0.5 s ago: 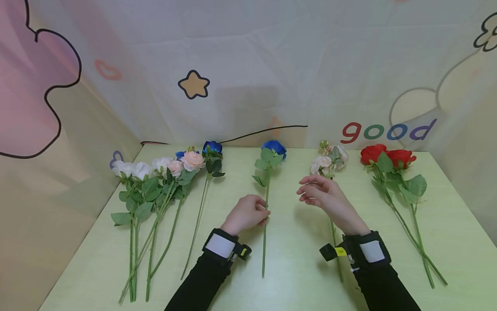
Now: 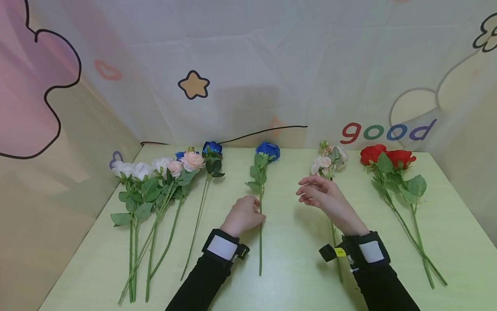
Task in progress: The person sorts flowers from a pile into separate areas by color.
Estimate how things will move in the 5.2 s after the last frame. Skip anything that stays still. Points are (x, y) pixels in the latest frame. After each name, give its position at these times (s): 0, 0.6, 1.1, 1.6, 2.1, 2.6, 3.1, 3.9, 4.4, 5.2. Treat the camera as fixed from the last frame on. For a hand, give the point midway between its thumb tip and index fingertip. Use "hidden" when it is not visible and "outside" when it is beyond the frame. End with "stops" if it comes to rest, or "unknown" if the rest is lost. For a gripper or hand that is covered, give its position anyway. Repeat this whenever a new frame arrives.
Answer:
left hand: (265, 208) (262, 208) (269, 208) (269, 209) (270, 209) (269, 201) (262, 195) (238, 187) (208, 190) (205, 202)
right hand: (301, 183) (305, 188) (319, 193) (317, 195) (315, 195) (310, 194) (297, 192) (284, 190) (265, 185) (248, 193)

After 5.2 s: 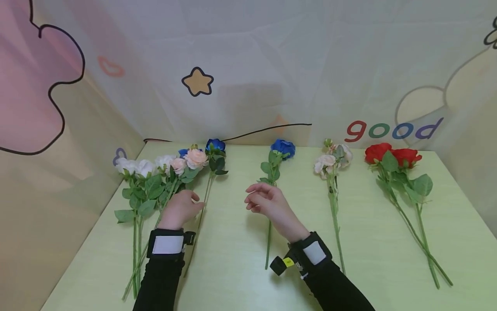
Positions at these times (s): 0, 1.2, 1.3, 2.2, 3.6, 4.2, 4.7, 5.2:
blue rose with dark leaves: (207, 192) (213, 194) (214, 193) (220, 187) (281, 190) (276, 196) (273, 195) (272, 195)
left hand: (208, 200) (220, 199) (220, 199) (227, 197) (286, 205) (283, 208) (277, 200) (275, 208)
right hand: (252, 191) (258, 188) (259, 188) (270, 182) (305, 180) unknown

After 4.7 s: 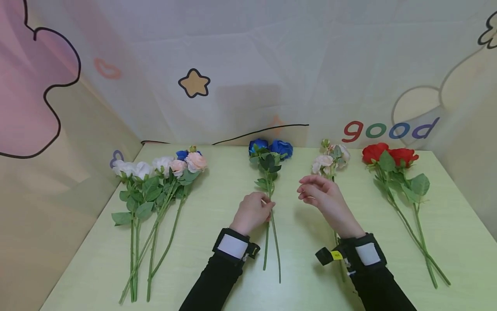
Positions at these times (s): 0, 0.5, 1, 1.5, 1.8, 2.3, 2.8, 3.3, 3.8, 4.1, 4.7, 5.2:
left hand: (275, 201) (273, 209) (274, 214) (274, 216) (273, 208) (272, 197) (262, 196) (222, 200) (177, 212) (166, 221) (166, 222) (169, 219)
right hand: (301, 181) (300, 182) (300, 181) (299, 184) (296, 188) (294, 189) (285, 187) (249, 188) (219, 197) (209, 206) stops

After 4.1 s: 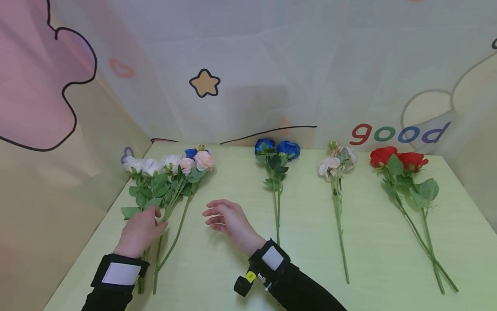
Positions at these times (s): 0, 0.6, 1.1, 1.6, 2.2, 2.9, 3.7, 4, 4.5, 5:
pink rose spray: (172, 202) (173, 203) (173, 201) (180, 190) (239, 182) (280, 176) (295, 182) (297, 184) (318, 176) (344, 175)
left hand: (173, 217) (174, 219) (177, 215) (187, 204) (243, 201) (284, 196) (294, 206) (294, 206) (280, 196) (277, 194)
right hand: (216, 204) (215, 206) (215, 207) (228, 203) (266, 191) (295, 182) (292, 189) (295, 189) (314, 181) (338, 176)

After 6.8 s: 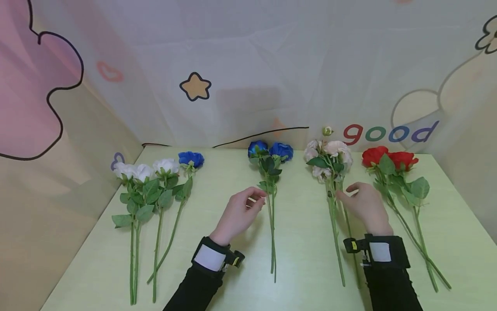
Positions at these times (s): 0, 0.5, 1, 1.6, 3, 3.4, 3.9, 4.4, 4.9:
white rose: (138, 217) (138, 217) (138, 217) (138, 217) (138, 217) (138, 220) (134, 220) (141, 206) (181, 196)
left hand: (268, 195) (267, 195) (262, 193) (243, 198) (146, 224) (148, 231) (148, 225) (155, 213) (190, 200)
right hand: (339, 191) (343, 181) (327, 175) (297, 178) (218, 201) (218, 203) (220, 201) (228, 200) (255, 194)

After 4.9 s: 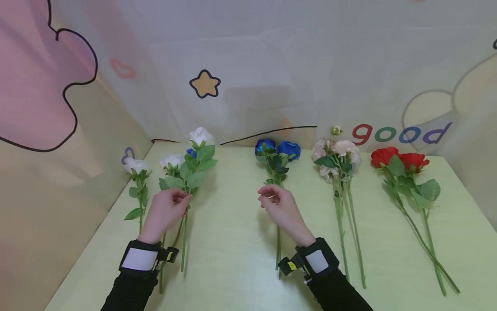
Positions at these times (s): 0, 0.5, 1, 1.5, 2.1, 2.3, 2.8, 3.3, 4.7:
white rose: (189, 191) (219, 186) (221, 191) (220, 194) (218, 196) (218, 196) (222, 195) stops
left hand: (197, 196) (225, 189) (227, 194) (225, 195) (222, 199) (222, 202) (226, 205) stops
right hand: (262, 192) (280, 189) (282, 188) (282, 188) (281, 189) (281, 189) (281, 191) (275, 206) (276, 216)

